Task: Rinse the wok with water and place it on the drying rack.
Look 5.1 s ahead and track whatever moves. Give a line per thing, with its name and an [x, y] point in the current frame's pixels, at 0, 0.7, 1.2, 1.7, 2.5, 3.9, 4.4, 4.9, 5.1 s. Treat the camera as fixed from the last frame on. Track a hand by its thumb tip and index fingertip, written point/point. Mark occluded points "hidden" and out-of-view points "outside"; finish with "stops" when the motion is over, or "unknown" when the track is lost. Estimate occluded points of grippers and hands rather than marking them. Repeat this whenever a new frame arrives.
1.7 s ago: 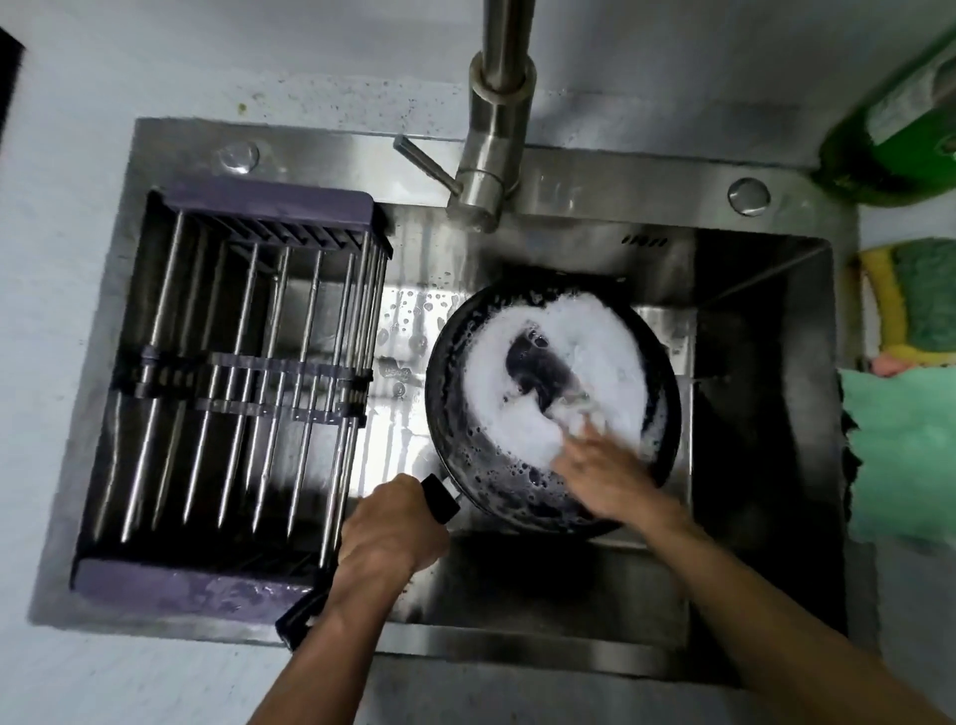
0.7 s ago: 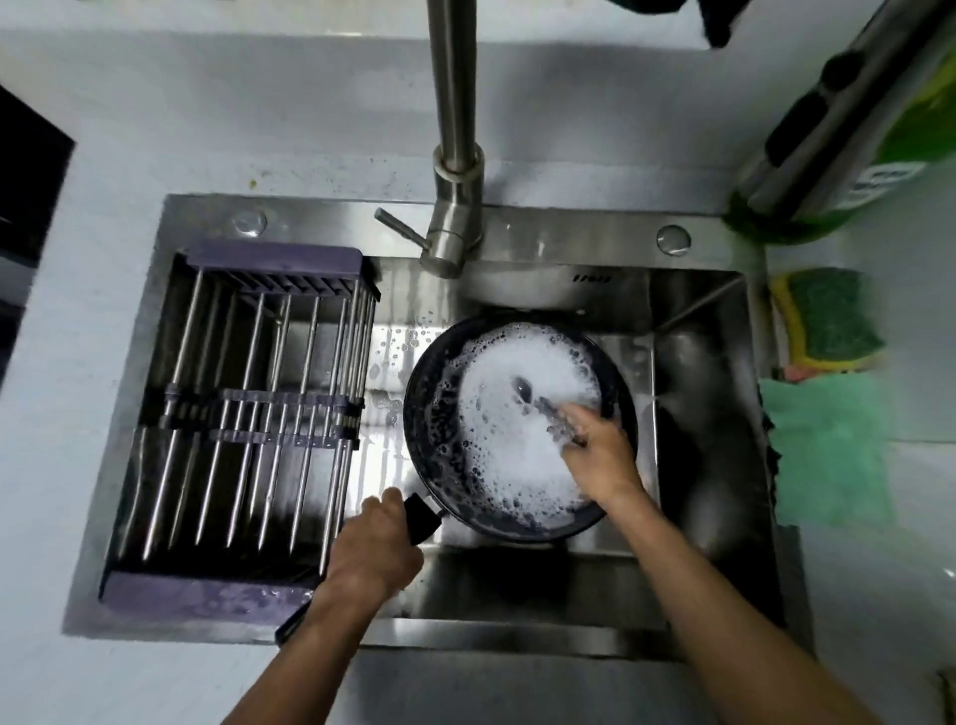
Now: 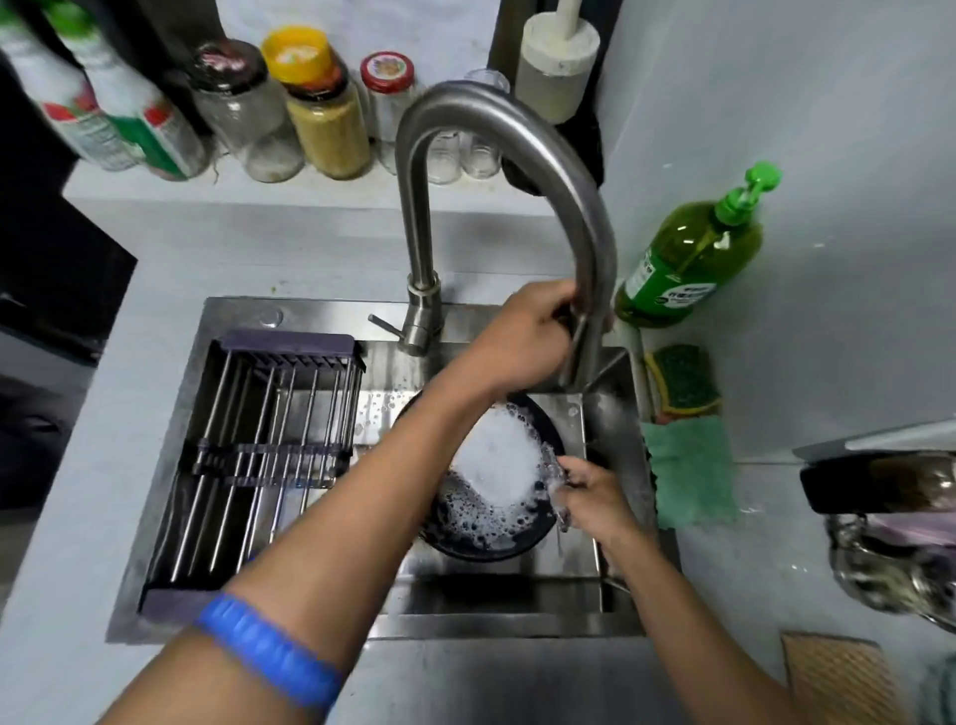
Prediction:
steel wool pad: [559, 490] [529, 439] [513, 430] [549, 434] [544, 455] [530, 455] [542, 430] [531, 451] [538, 504]
steel pull-out faucet spray head: [580, 351] [548, 371] stops
curved steel faucet spout: [500, 117] [480, 123] stops
left hand: [546, 348]/[592, 320] [391, 391]/[376, 361] [467, 468]/[477, 448] [444, 487]/[445, 470] [529, 422]/[549, 422] [527, 435]/[528, 416] [467, 426]/[480, 412] [463, 436]/[474, 421] [481, 446]/[486, 432]
right hand: [557, 500]/[553, 466] [519, 442]/[516, 442] [522, 415]/[510, 409] [555, 404]/[540, 396] [579, 439]/[563, 420] [521, 411]/[506, 416] [555, 370]/[522, 369] [526, 418]/[513, 413] [539, 501]/[525, 482]

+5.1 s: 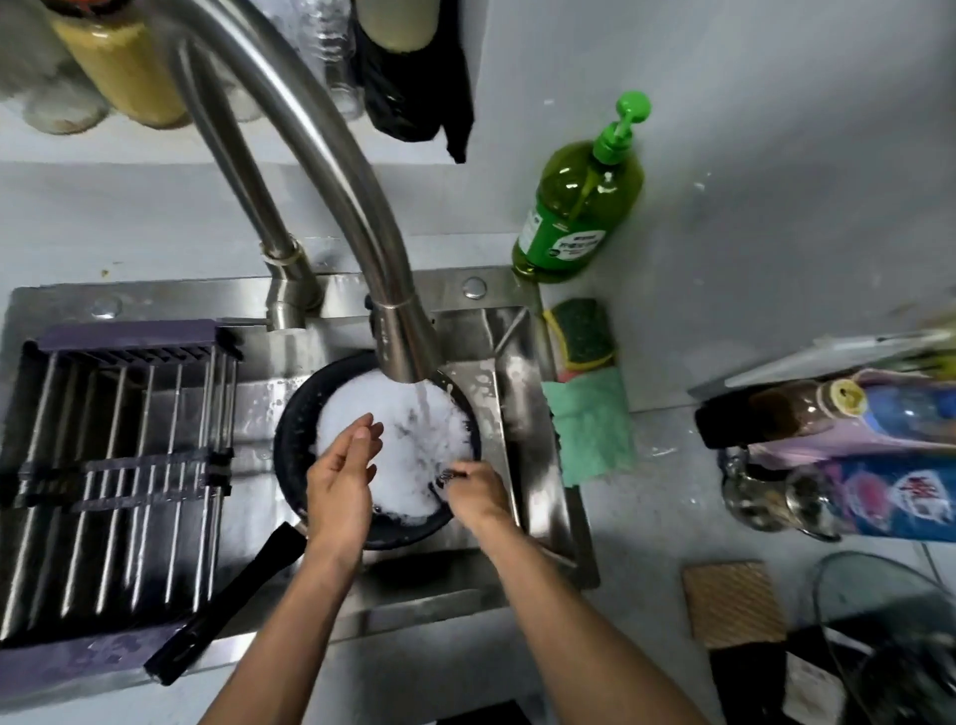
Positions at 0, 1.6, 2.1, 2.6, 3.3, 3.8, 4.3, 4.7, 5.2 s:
steel wool pad: [447, 481] [668, 446] stops
steel pull-out faucet spray head: [403, 339] [403, 339] [403, 339] [403, 339] [424, 422] [329, 475] [309, 375] [374, 352] [321, 371]

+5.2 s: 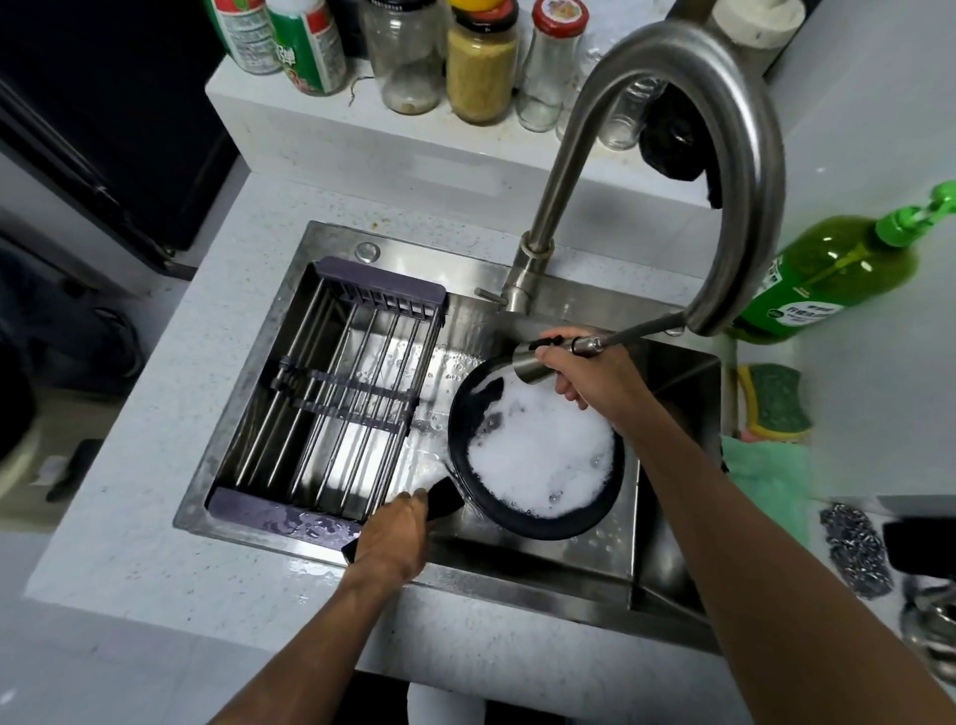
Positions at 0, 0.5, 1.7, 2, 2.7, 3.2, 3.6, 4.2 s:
black wok: [536, 445] [535, 444] [584, 452] [550, 453] [534, 455] stops
steel pull-out faucet spray head: [548, 357] [687, 399] [657, 408] [599, 396] [629, 364] [649, 377] [653, 435] [679, 374]
left hand: [425, 523]/[422, 505] [434, 521]/[424, 502] [493, 525]/[464, 505] [473, 517]/[446, 499] [451, 520]/[432, 504] stops
right hand: [541, 350]/[539, 342] [659, 405]/[672, 420] [640, 386]/[681, 409] [587, 380]/[612, 394] [617, 360]/[622, 371] [637, 375]/[650, 382] [635, 424]/[674, 449] [618, 438]/[603, 434]

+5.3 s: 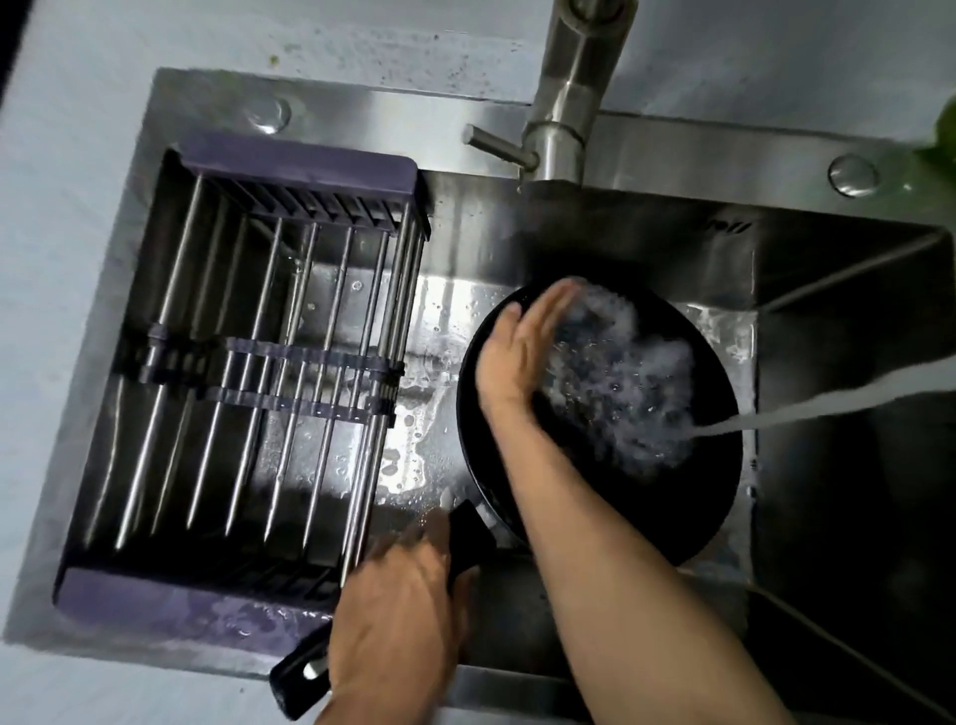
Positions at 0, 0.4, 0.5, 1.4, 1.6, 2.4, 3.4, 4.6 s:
black wok: [597, 426] [591, 422] [596, 415] [593, 412] [592, 406] [589, 407] [589, 407] [802, 470]
left hand: [493, 543]/[456, 502] [488, 544]/[444, 529] [485, 542]/[448, 520] [484, 536]/[448, 517] [477, 534]/[442, 517] [469, 540]/[436, 531] [477, 531]/[433, 514] [640, 690]/outside
right hand: [502, 320]/[543, 303] [544, 446]/[561, 392] [493, 448]/[497, 391] [568, 398]/[578, 382] [493, 422]/[498, 368] [601, 512]/[592, 463] [615, 476]/[614, 436] outside/[910, 571]

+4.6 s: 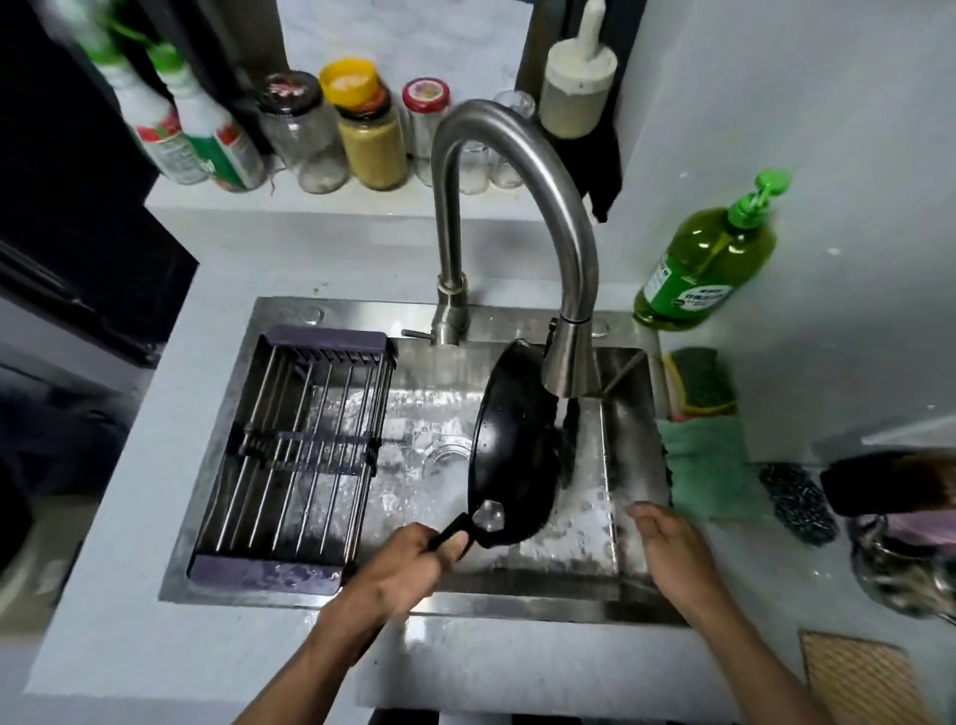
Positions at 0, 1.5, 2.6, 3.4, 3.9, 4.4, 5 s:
black wok: [518, 444] [519, 464] [514, 465] [380, 473] [231, 408] [218, 420] [246, 447]
left hand: [467, 533]/[440, 567] [462, 578]/[411, 605] [486, 611]/[477, 583] [362, 686]/[353, 636] [229, 581]/[184, 603] [219, 588]/[193, 610] [236, 575]/[200, 574]
right hand: [641, 513]/[621, 509] [610, 500]/[605, 480] [558, 385]/[555, 391] [502, 466]/[491, 457] [376, 404]/[389, 418] [355, 400]/[368, 412] [355, 411]/[369, 413]

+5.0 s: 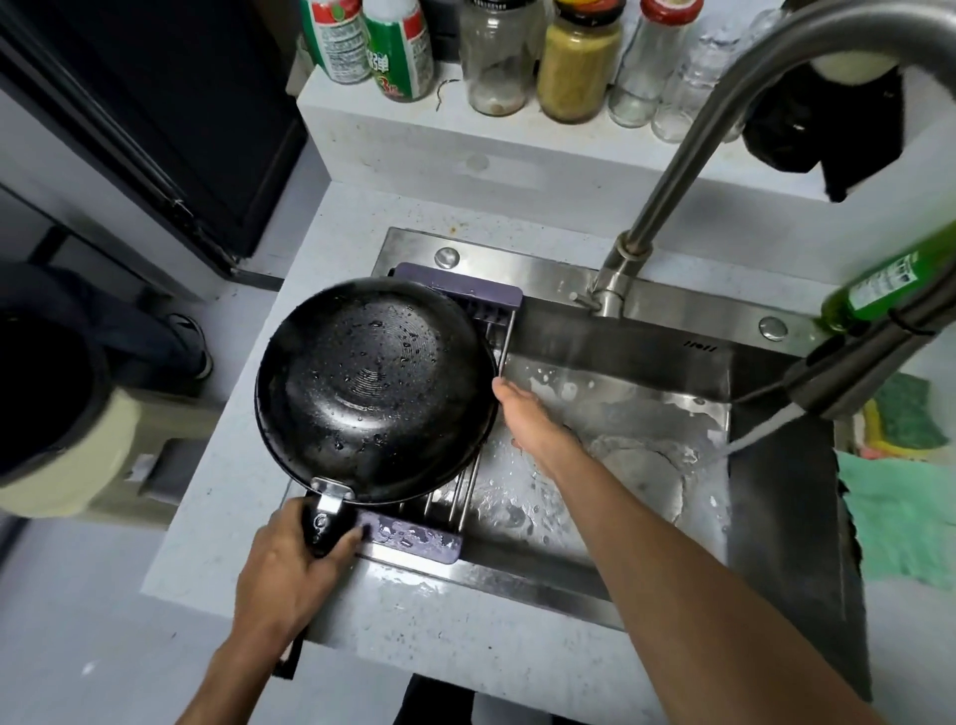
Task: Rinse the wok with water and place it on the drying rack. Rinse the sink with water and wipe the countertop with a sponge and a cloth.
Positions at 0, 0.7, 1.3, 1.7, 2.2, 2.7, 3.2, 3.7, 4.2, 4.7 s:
black wok: [376, 392] [330, 376] [369, 389] stops
steel pull-out faucet spray head: [847, 371] [847, 371] [847, 371] [847, 371] [824, 379] [586, 342] [565, 316] [776, 361] [835, 395] [825, 459]
left hand: [360, 527]/[322, 517] [335, 512]/[314, 515] [368, 508]/[344, 502] [466, 592]/[458, 556] [485, 578]/[479, 570] [497, 563]/[480, 537] [494, 562]/[474, 541] [498, 564]/[483, 548] [500, 570]/[476, 564] [496, 565]/[477, 557]
right hand: [496, 374]/[499, 378] [485, 417]/[487, 416] [486, 415]/[485, 414] [680, 520]/[673, 508] [774, 374]/[789, 384] [555, 336]/[568, 353] [544, 315]/[563, 324] [744, 358]/[762, 373] [799, 389]/[824, 388] [779, 461]/[803, 463]

